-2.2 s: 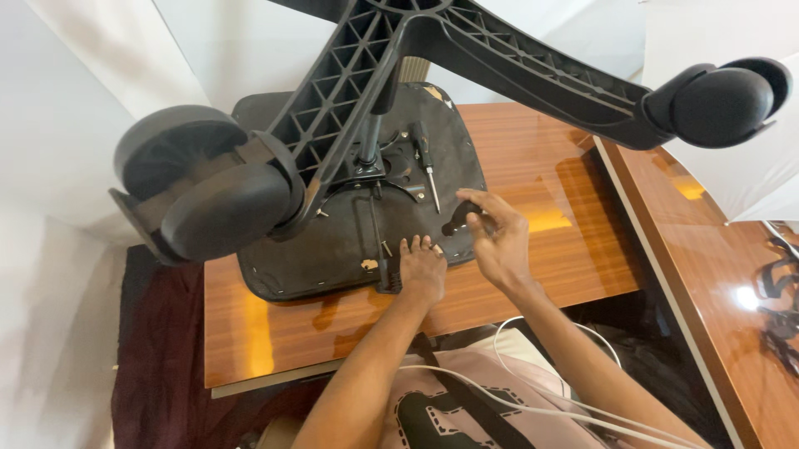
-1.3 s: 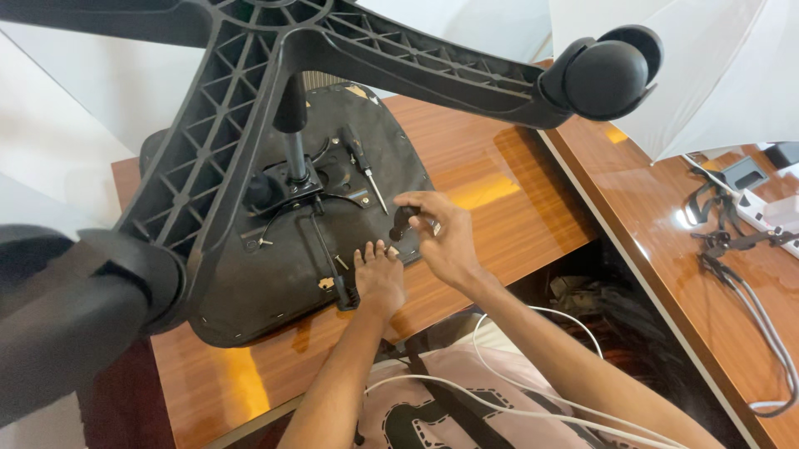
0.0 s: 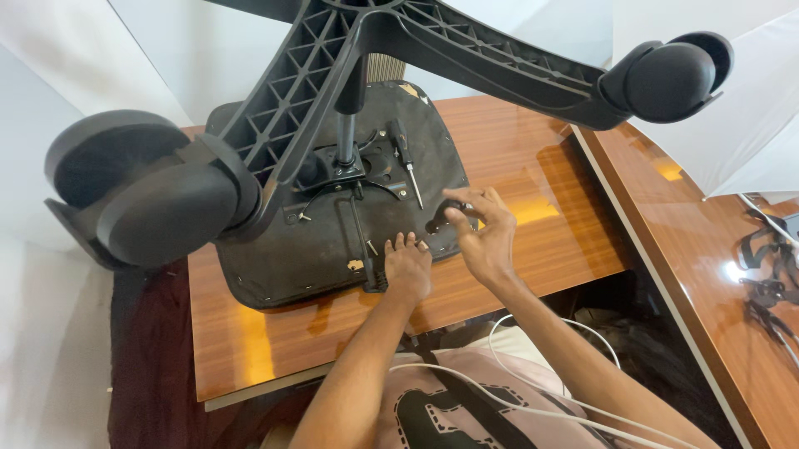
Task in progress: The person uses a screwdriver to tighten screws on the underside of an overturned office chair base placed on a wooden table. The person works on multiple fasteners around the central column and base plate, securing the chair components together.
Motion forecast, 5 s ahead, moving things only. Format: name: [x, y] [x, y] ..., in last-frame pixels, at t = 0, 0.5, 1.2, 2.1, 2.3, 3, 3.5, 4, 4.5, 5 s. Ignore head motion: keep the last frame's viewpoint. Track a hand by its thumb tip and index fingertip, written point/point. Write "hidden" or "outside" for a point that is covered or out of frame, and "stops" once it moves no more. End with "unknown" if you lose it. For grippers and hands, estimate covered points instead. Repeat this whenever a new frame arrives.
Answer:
left hand: [421, 275]/[418, 239] [419, 277]/[418, 240] [423, 273]/[419, 240] [423, 273]/[420, 241] [424, 274]/[420, 242] [425, 275]/[420, 241] [422, 270]/[420, 241] [423, 270]/[419, 249] [423, 270]/[420, 249] [419, 277]/[415, 255]
right hand: [449, 213]/[447, 192] [457, 210]/[449, 192] [437, 211]/[439, 194] [455, 213]/[445, 191] [441, 213]/[443, 194] [456, 213]/[447, 191] [468, 208]/[464, 183] [451, 200]/[450, 179] stops

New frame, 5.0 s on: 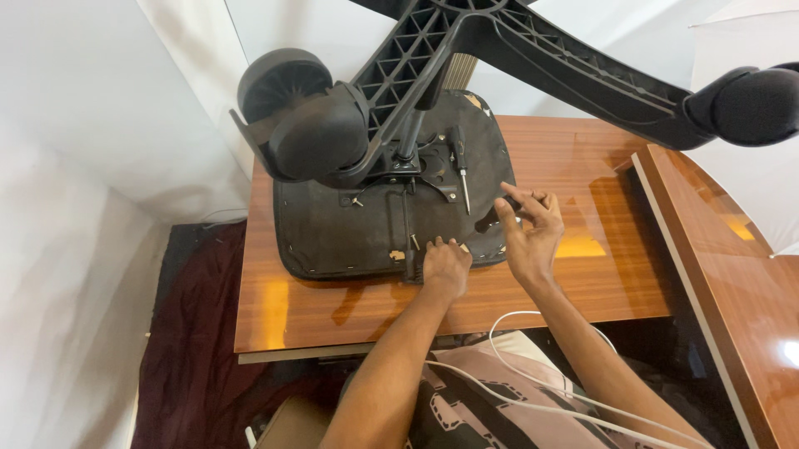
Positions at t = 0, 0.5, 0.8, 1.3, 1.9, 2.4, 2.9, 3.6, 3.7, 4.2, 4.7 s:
right hand: [500, 204]/[505, 183] [510, 203]/[513, 189] [516, 210]/[512, 189] [514, 211]/[504, 192] [511, 211]/[503, 190] [510, 211]/[501, 190] [506, 215]/[503, 189] [507, 218]/[496, 190] [504, 211]/[494, 189] stops

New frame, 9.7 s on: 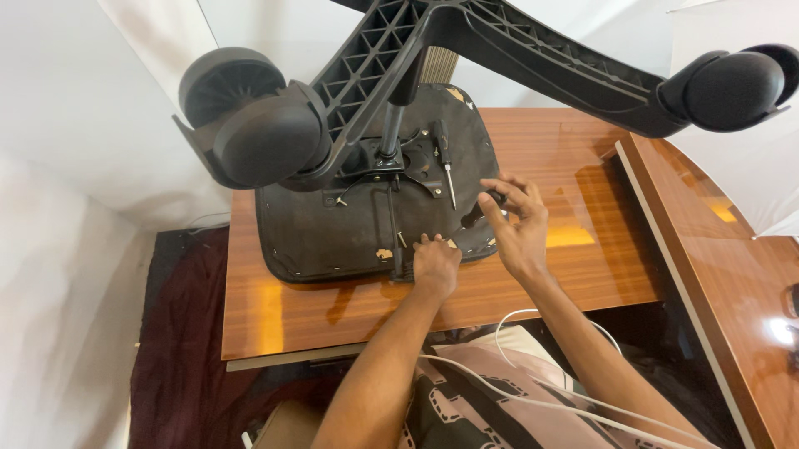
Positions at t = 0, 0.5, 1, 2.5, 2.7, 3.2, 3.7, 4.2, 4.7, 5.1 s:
right hand: [485, 200]/[485, 183] [484, 202]/[484, 183] [492, 201]/[487, 181] [500, 208]/[491, 186] [492, 206]/[487, 186] [492, 204]/[485, 184] [495, 205]/[486, 183] [498, 205]/[487, 186] [503, 210]/[492, 188] [490, 204]/[487, 183]

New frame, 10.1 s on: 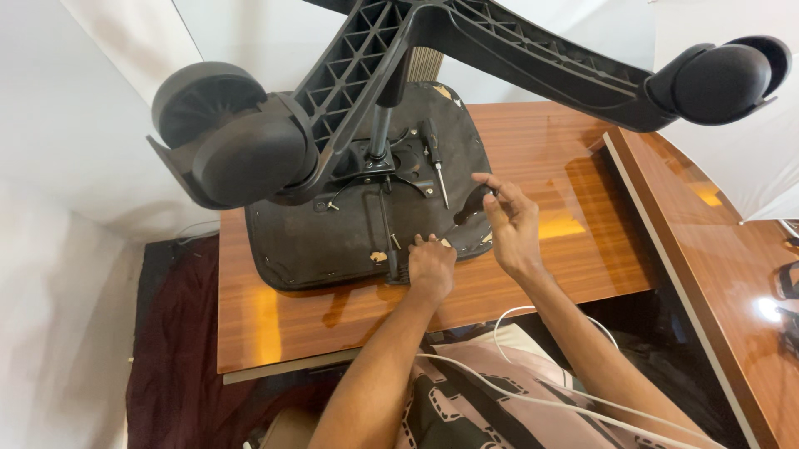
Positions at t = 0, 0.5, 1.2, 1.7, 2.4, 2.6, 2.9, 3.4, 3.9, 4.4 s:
left hand: [440, 272]/[438, 255] [438, 272]/[437, 255] [439, 269]/[438, 252] [441, 271]/[439, 259] [442, 265]/[442, 239] stops
right hand: [482, 193]/[475, 179] [486, 200]/[476, 177] [474, 200]/[474, 182] [474, 199]/[471, 179] [492, 205]/[482, 183] [475, 206]/[473, 187] [498, 216]/[476, 188] [494, 215]/[477, 185] [495, 207]/[484, 175] [488, 207]/[470, 178]

